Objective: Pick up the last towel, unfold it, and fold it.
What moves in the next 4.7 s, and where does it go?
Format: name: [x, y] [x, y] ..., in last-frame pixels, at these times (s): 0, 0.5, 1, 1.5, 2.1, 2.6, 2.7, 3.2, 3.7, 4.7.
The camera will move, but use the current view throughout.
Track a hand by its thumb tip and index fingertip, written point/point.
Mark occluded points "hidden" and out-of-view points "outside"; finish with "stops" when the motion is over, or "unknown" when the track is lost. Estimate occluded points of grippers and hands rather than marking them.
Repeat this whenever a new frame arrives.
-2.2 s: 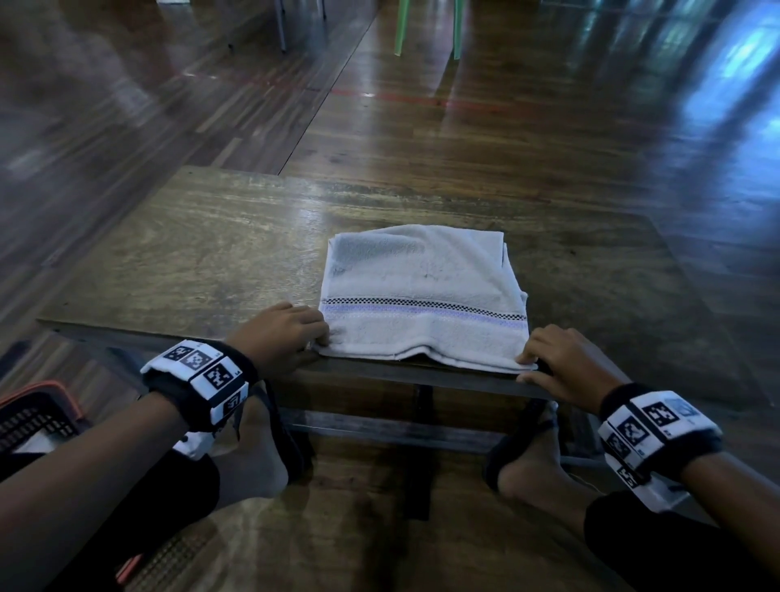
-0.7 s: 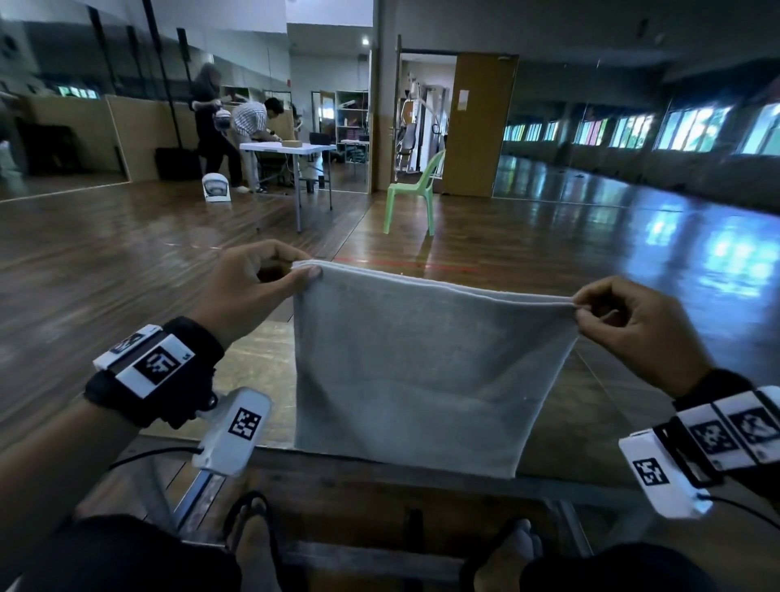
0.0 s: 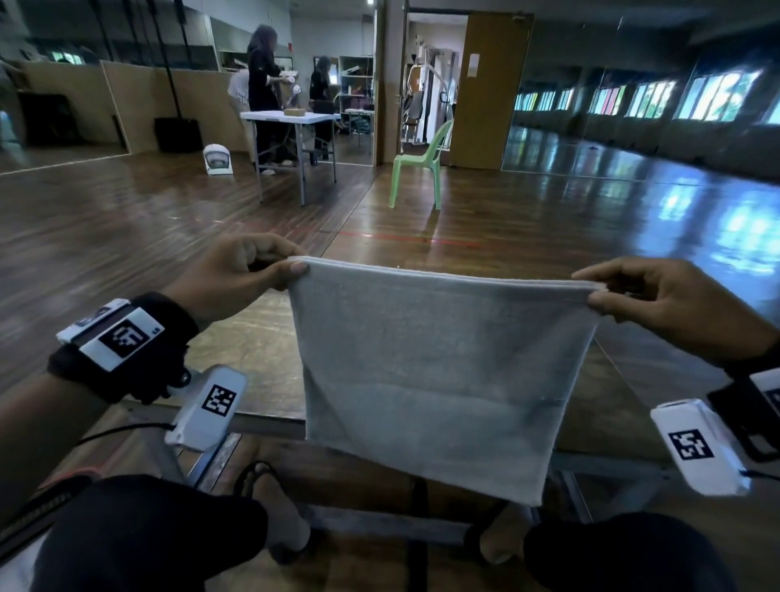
white towel with checkered stripe: [433, 372] [415, 382] [411, 371] [410, 402] [410, 375] [410, 378] [410, 379] [410, 379] [409, 380] [408, 413]
left hand: [311, 261]/[312, 264] [343, 300]/[328, 304] [339, 302]/[335, 300] [329, 404]/[330, 400] [338, 373]/[337, 372] [336, 389]/[335, 386] [336, 392]/[335, 388] [332, 397]/[335, 393] [340, 413]/[338, 395] [329, 371]/[334, 372]
right hand: [583, 298]/[573, 285] [526, 320]/[516, 319] [489, 312]/[484, 310] [493, 413]/[486, 407] [484, 384]/[478, 380] [498, 404]/[491, 397] [498, 406]/[490, 401] [495, 400]/[488, 393] [494, 415]/[486, 404] [489, 389]/[482, 388]

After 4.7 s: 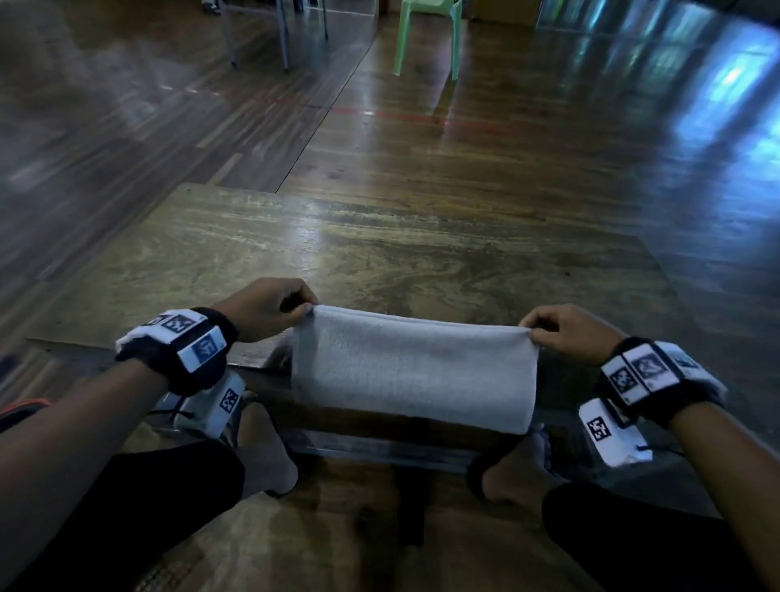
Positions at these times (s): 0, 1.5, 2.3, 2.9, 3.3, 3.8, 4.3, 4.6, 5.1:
white towel with checkered stripe: [416, 366] [412, 354] [389, 339] [385, 334] [413, 332] [424, 331] [397, 334] [390, 337] [413, 373]
left hand: [307, 308]/[315, 309] [407, 346]/[404, 312] [364, 318]/[362, 288] [457, 456]/[464, 394] [499, 402]/[493, 393] [400, 335]/[387, 344] [336, 323]/[330, 335] [331, 323]/[326, 325] [356, 323]/[358, 325]
right hand: [527, 336]/[517, 335] [430, 344]/[437, 313] [483, 325]/[476, 312] [486, 329]/[489, 328] [511, 308]/[512, 300] [467, 276]/[458, 267] [388, 266]/[389, 271] [380, 275]/[384, 273] [432, 320]/[435, 323]

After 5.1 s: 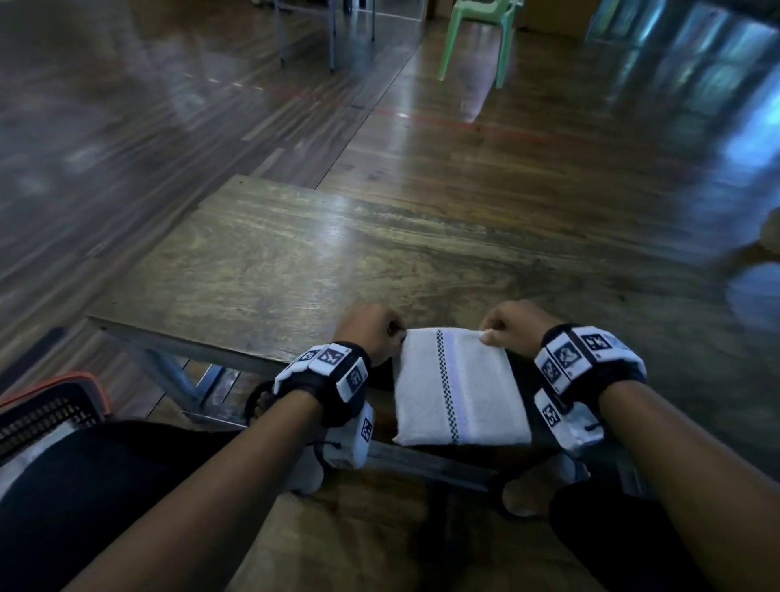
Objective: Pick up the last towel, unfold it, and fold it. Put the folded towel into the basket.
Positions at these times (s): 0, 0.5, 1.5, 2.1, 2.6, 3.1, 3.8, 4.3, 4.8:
white towel with checkered stripe: [457, 387] [507, 406] [515, 368] [515, 368] [517, 387] [515, 453] [478, 313] outside outside
left hand: [403, 330]/[404, 332] [460, 337]/[465, 331] [508, 347]/[502, 314] [466, 340]/[446, 355] [488, 360]/[470, 372] [453, 405]/[462, 415] [283, 182]/[310, 172] unknown
right hand: [480, 334]/[482, 337] [555, 358]/[557, 361] [529, 349]/[543, 323] [564, 353]/[574, 379] [557, 381]/[556, 387] [584, 433]/[569, 427] [740, 214]/[662, 223] outside outside

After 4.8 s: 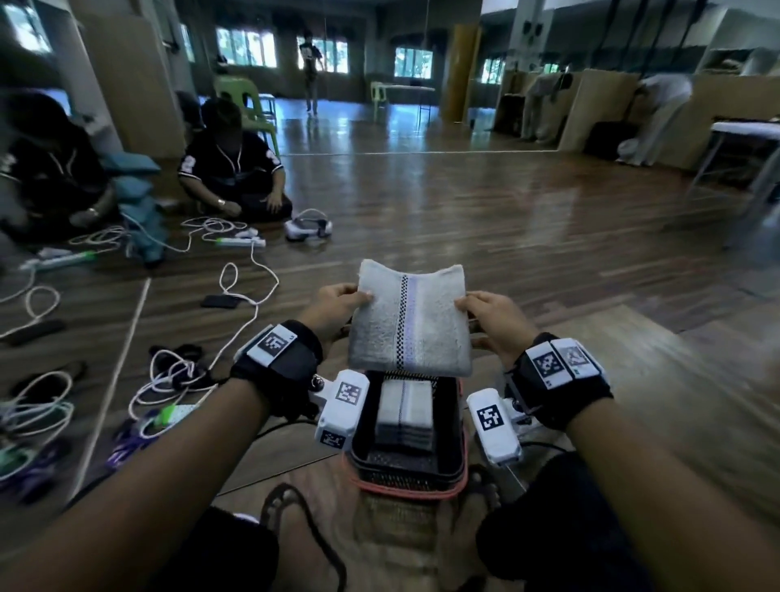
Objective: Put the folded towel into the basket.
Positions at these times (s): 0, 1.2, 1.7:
white towel with checkered stripe: [411, 321] [407, 391] [409, 394]
left hand: [372, 294]/[375, 289] [385, 383]/[387, 385] [396, 385]/[381, 373]
right hand: [456, 301]/[448, 302] [427, 380]/[428, 384] [425, 385]/[436, 373]

